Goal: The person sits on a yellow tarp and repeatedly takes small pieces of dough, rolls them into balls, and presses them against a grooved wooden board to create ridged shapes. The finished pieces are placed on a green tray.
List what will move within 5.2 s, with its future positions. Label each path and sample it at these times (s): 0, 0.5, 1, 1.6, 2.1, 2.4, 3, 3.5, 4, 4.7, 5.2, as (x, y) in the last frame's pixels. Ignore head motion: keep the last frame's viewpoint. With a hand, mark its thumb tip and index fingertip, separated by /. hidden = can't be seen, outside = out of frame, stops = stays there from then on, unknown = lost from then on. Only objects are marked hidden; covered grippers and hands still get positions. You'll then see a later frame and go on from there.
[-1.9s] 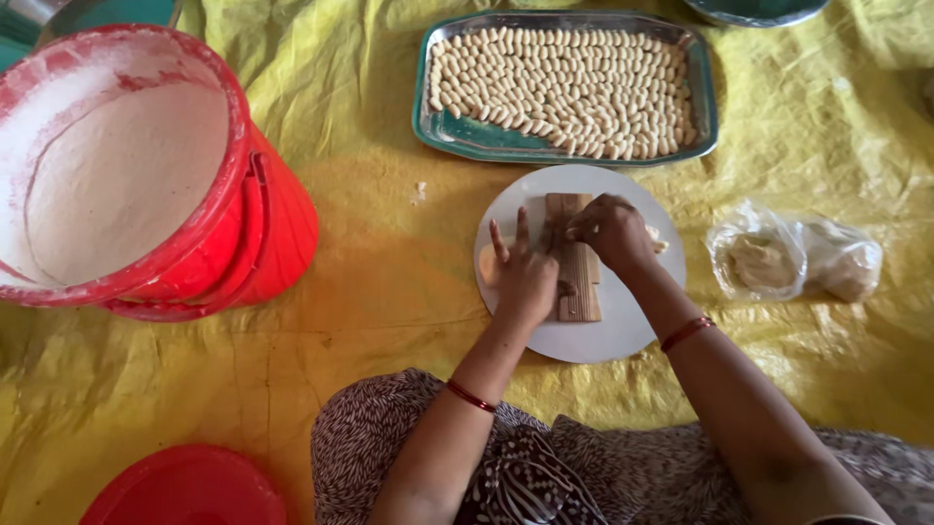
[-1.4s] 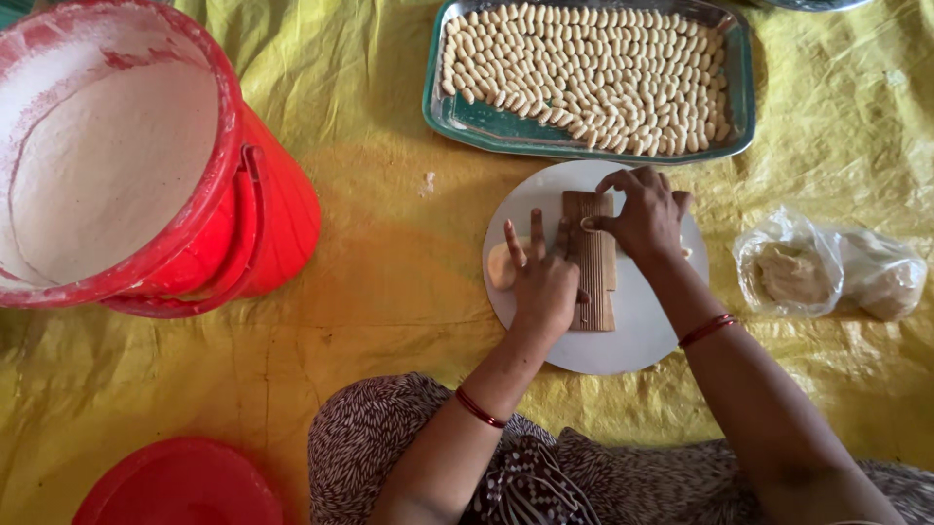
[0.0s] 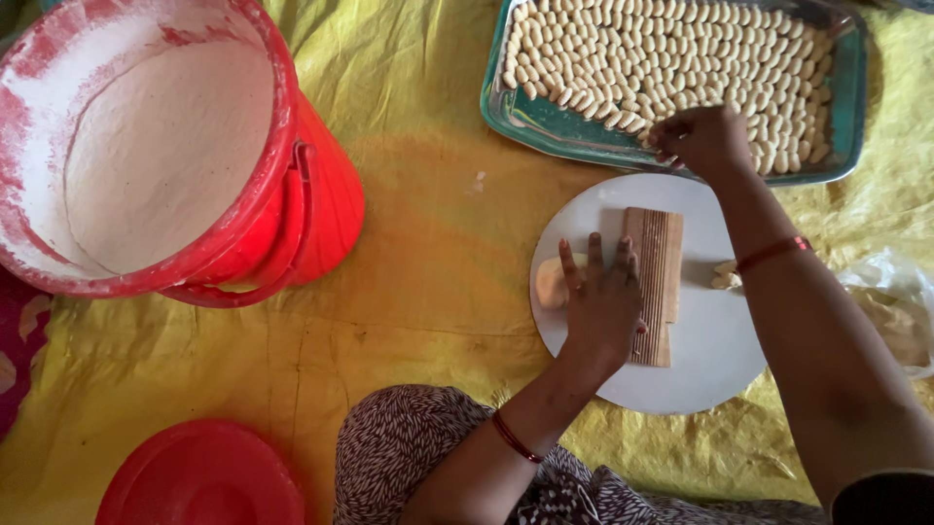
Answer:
small ridged dough piece: hidden hidden hidden hidden hidden (595, 271) (593, 275) (585, 269) (591, 275) (634, 285) (651, 259)
left hand: (638, 333)/(628, 257) (642, 333)/(629, 262) (636, 319)/(626, 279) (586, 215)/(659, 209) (539, 218)/(626, 195) (535, 211)/(617, 186) (538, 217)/(621, 190) (526, 217)/(618, 190) (537, 220)/(624, 196) (561, 218)/(619, 189) (635, 329)/(620, 245)
right hand: (653, 136)/(656, 133) (640, 112)/(646, 110) (772, 274)/(773, 256) (633, 309)/(614, 284) (635, 304)/(592, 277) (628, 302)/(589, 278) (630, 302)/(590, 279) (654, 319)/(617, 260) (657, 310)/(596, 281) (637, 290)/(646, 277) (648, 261)/(655, 256)

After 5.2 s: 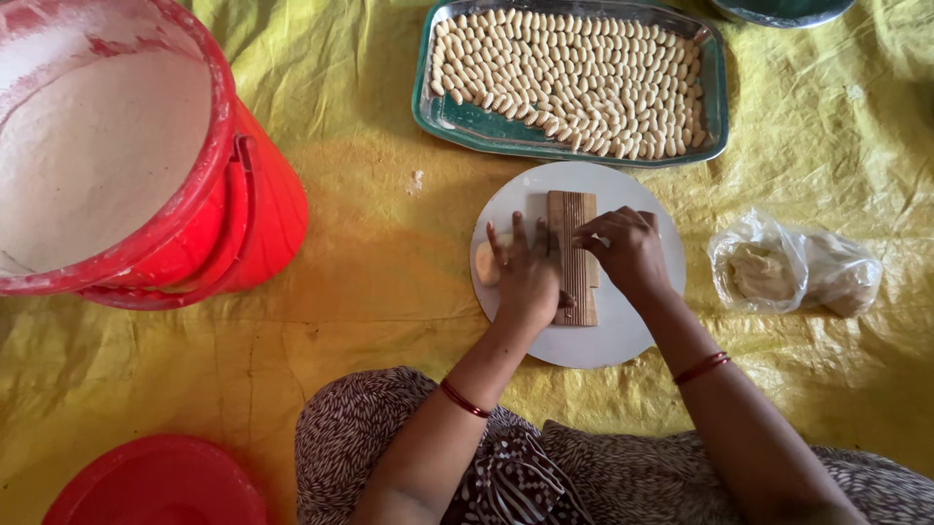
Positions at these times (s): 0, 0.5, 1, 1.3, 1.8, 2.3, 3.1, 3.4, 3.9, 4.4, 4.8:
small ridged dough piece: (578, 241) (579, 231) (580, 222) (577, 225) (552, 132) (558, 127) hidden hidden hidden hidden hidden
small rough dough lump: hidden hidden hidden hidden hidden hidden (642, 245) (639, 246) (609, 252) (606, 252) (612, 247)
left hand: (570, 304)/(549, 229) (551, 272)/(550, 224) (551, 279)/(549, 226) (575, 308)/(547, 231) (577, 314)/(552, 235) (578, 311)/(554, 232) (559, 263)/(566, 230) (604, 260)/(601, 237) (599, 257)/(598, 243) (598, 264)/(601, 249) (587, 252)/(592, 239)
right hand: (575, 241)/(580, 237) (570, 243)/(581, 221) (579, 194)/(587, 189) (578, 233)/(586, 217) (548, 123)/(556, 118) (551, 100)/(561, 98) (648, 258)/(668, 247) (630, 254)/(640, 233) (614, 256)/(609, 245) (616, 252)/(611, 238) (623, 245)/(615, 230)

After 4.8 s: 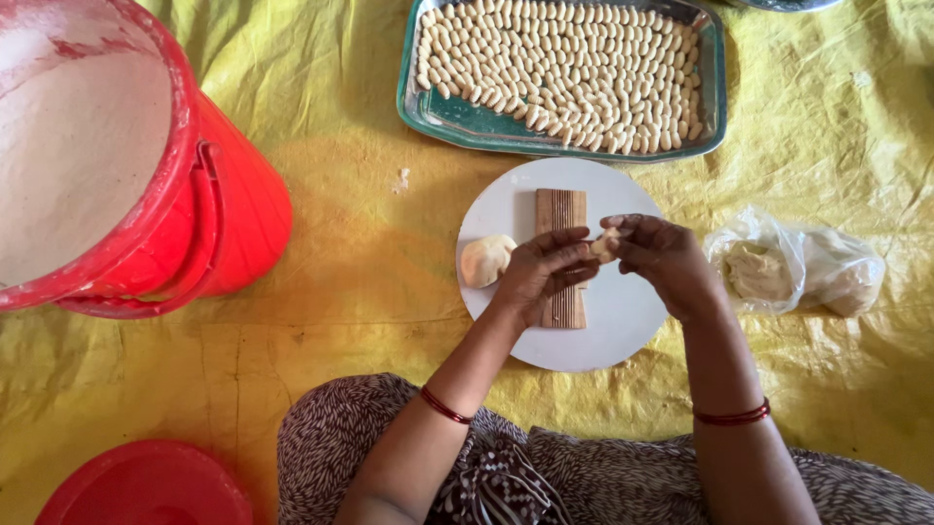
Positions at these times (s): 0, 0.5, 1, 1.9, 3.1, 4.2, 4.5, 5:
small rough dough lump: (604, 245) (621, 236) (590, 255) (599, 245) (630, 238) hidden hidden hidden
left hand: (578, 250)/(584, 237) (574, 246)/(596, 243) (565, 247)/(576, 248) (570, 238)/(567, 230) (560, 236)/(555, 229) (581, 264)/(577, 278) (568, 252)/(567, 264) (573, 251)/(572, 256)
right hand: (615, 243)/(608, 228) (629, 245)/(623, 221) (620, 254)/(609, 224) (634, 241)/(627, 231) (622, 243)/(632, 234) (582, 268)/(579, 255) (641, 208)/(634, 197) outside

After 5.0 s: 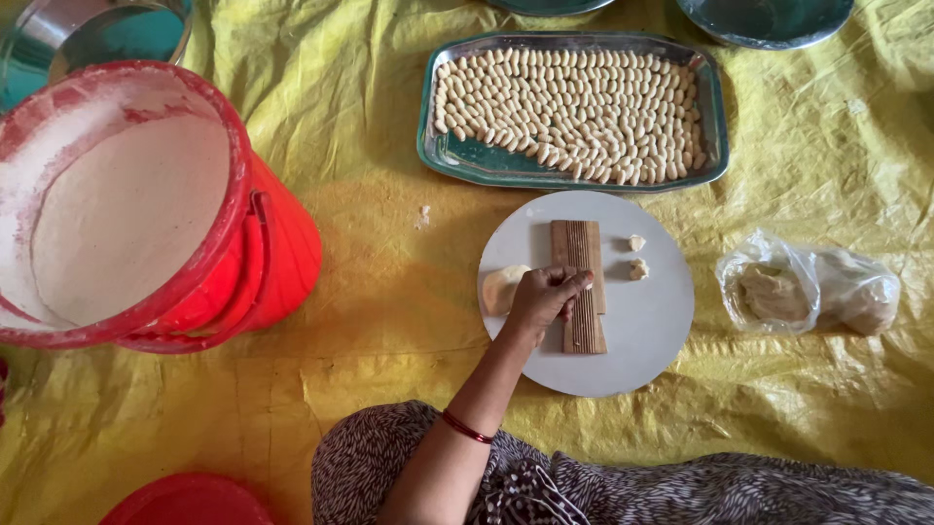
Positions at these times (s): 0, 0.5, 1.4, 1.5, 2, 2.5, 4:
left hand: (589, 278)/(588, 283) (599, 272)/(595, 281) (642, 234)/(639, 239) (651, 215)/(658, 226) (636, 218)/(642, 181) (692, 267)/(688, 243) (565, 238)/(650, 235)
right hand: (789, 16)/outside (706, 266)/(711, 262) (723, 251)/(720, 239) (720, 251)/(717, 239) (710, 246)/(704, 236) (614, 263)/(632, 219) (578, 330)/(571, 229)

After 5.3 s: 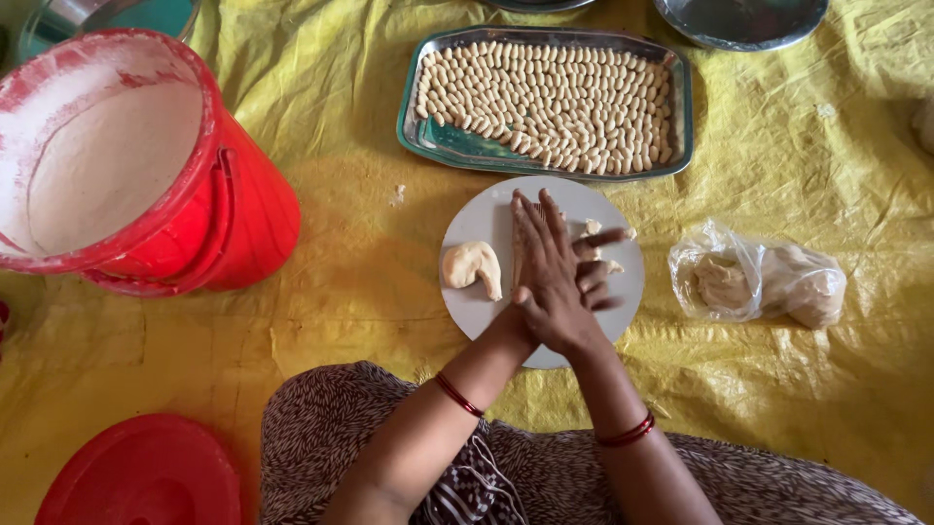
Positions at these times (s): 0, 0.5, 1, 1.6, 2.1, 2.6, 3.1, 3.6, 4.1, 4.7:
small ridged dough piece: hidden (491, 307) (534, 269) hidden hidden (554, 229) (566, 161) (569, 156) hidden hidden
left hand: (544, 233)/(610, 248) (450, 235)/(528, 228) (462, 211)/(499, 199) (528, 299)/(528, 264) (524, 286)/(529, 272) (549, 321)/(530, 246) (542, 310)/(526, 255) (550, 324)/(530, 248) (547, 307)/(529, 241) (536, 289)/(529, 243)
right hand: (510, 290)/(518, 206) (496, 297)/(491, 266) (533, 268)/(535, 259) (545, 258)/(548, 248) (547, 247)/(561, 221) (557, 217)/(556, 209) (563, 159)/(573, 152) (566, 146)/(570, 142) (656, 282)/(667, 279) (640, 274)/(644, 272)

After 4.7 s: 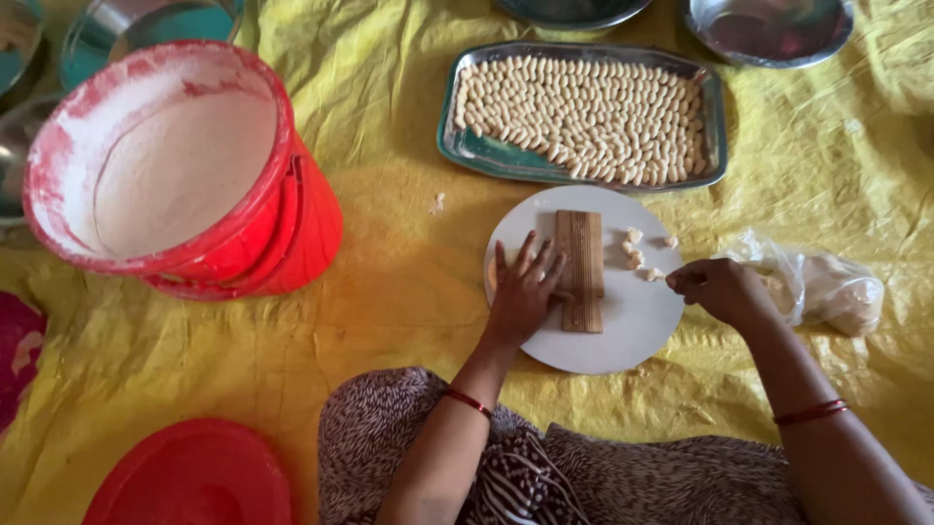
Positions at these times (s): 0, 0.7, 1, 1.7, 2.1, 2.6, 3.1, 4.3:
small dough piece: (652, 274) (652, 274) (656, 278) hidden hidden hidden hidden (589, 250)
left hand: (573, 296)/(566, 251) (575, 281)/(581, 250) (581, 274)/(580, 242) (584, 267)/(628, 264) (570, 262)/(613, 234) (546, 252)/(595, 226) (547, 263)/(616, 259) (572, 292)/(560, 256)
right hand: (673, 282)/(675, 281) (694, 285)/(689, 274) (649, 287)/(660, 279) (547, 289)/(546, 279) (506, 326)/(501, 248) (517, 301)/(521, 235) (511, 314)/(515, 237) (595, 260)/(598, 249)

